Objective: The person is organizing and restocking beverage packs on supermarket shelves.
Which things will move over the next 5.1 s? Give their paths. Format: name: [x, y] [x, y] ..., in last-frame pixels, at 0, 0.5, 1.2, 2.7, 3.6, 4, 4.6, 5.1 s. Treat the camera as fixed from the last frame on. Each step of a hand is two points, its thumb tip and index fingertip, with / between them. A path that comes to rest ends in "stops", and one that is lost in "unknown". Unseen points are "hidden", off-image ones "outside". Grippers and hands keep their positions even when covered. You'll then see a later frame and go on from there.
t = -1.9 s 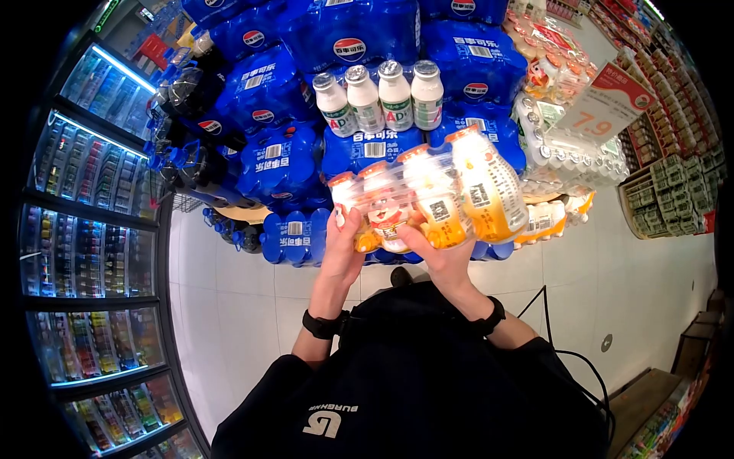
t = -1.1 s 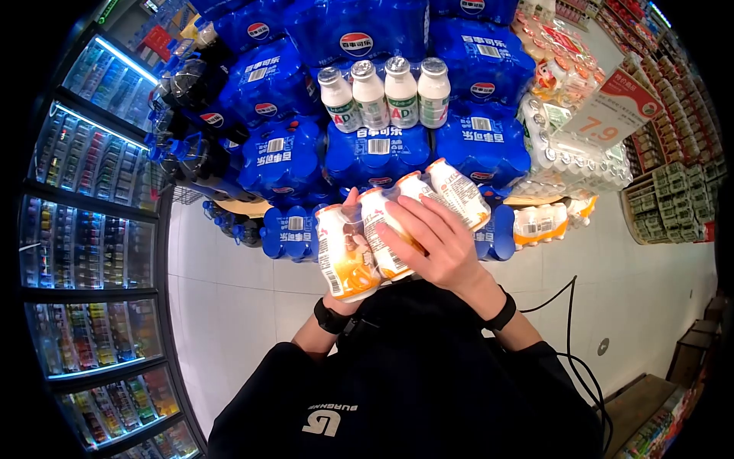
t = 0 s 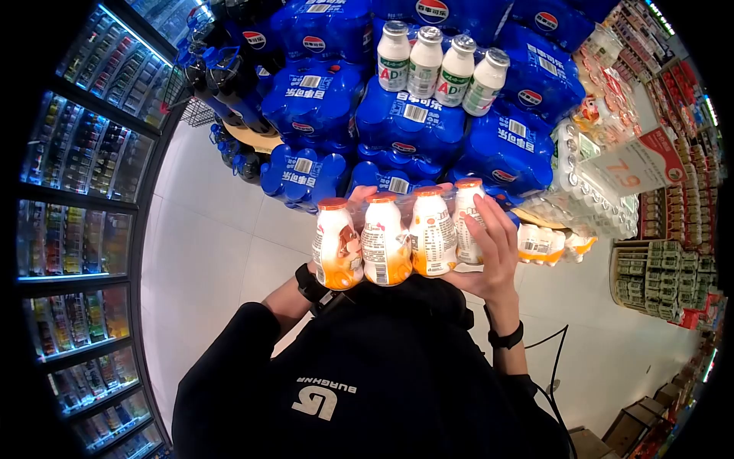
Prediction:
four-pack of white bottles with orange caps: [401, 235] [500, 293] [584, 339] [558, 273] [611, 271] [634, 264] [647, 190] [662, 149]
left hand: [349, 215]/[369, 187] [485, 295]/[488, 239] [593, 339]/[602, 299] [538, 245]/[532, 235] [610, 261]/[594, 255] [646, 270]/[639, 241] [635, 203]/[628, 193] [623, 99]/[615, 91]
right hand: [437, 260]/[467, 216] [515, 317]/[545, 283] [592, 343]/[591, 311] [596, 250]/[565, 252] [628, 277]/[613, 267] [639, 273]/[626, 257] [663, 222]/[655, 208] [678, 187]/[671, 169]

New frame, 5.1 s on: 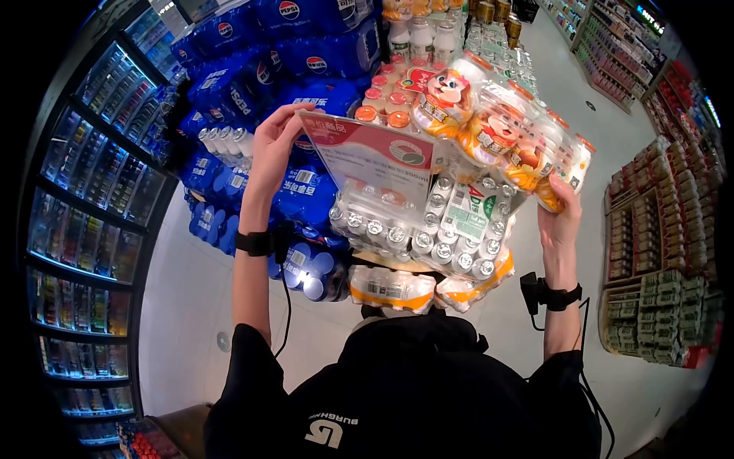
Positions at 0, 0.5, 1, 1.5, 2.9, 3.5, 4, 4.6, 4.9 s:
four-pack of white bottles with orange caps: [501, 129] [418, 103] [404, 118] [411, 137] [411, 161] [412, 160] stops
left hand: [300, 112]/[314, 105] [352, 115]/[356, 87] [347, 139]/[344, 109] [348, 164]/[349, 142] [357, 171]/[353, 143] [355, 161]/[359, 118] [372, 160]/[372, 107] [371, 153]/[377, 107] [371, 152]/[374, 106]
right hand: [554, 179]/[544, 156] [467, 135]/[487, 100] [438, 161]/[472, 119] [441, 196]/[471, 146] [434, 209]/[490, 148] [439, 209]/[491, 142] [438, 205]/[492, 138] [449, 180]/[466, 143] [454, 181]/[474, 140]

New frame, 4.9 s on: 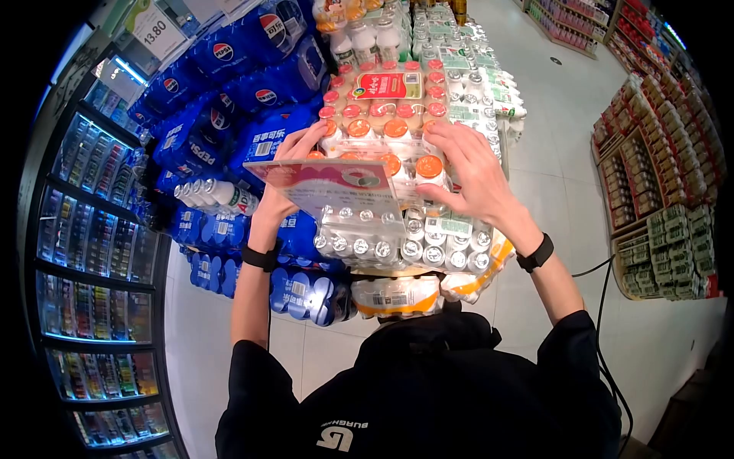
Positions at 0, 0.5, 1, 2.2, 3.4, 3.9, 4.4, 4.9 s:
four-pack of white bottles with orange caps: [381, 173] [367, 166] [361, 162] [362, 168] [375, 170] [374, 171] [373, 170] [379, 173]
left hand: [336, 175]/[327, 128] [331, 170]/[326, 128] [327, 168]/[326, 127] [312, 175]/[313, 153] stops
right hand: [423, 185]/[434, 138] [403, 157]/[394, 126] [387, 140]/[351, 116] [384, 184]/[348, 160] [444, 187]/[434, 166] [435, 190]/[409, 174] [418, 177]/[407, 157] [453, 148]/[449, 134]

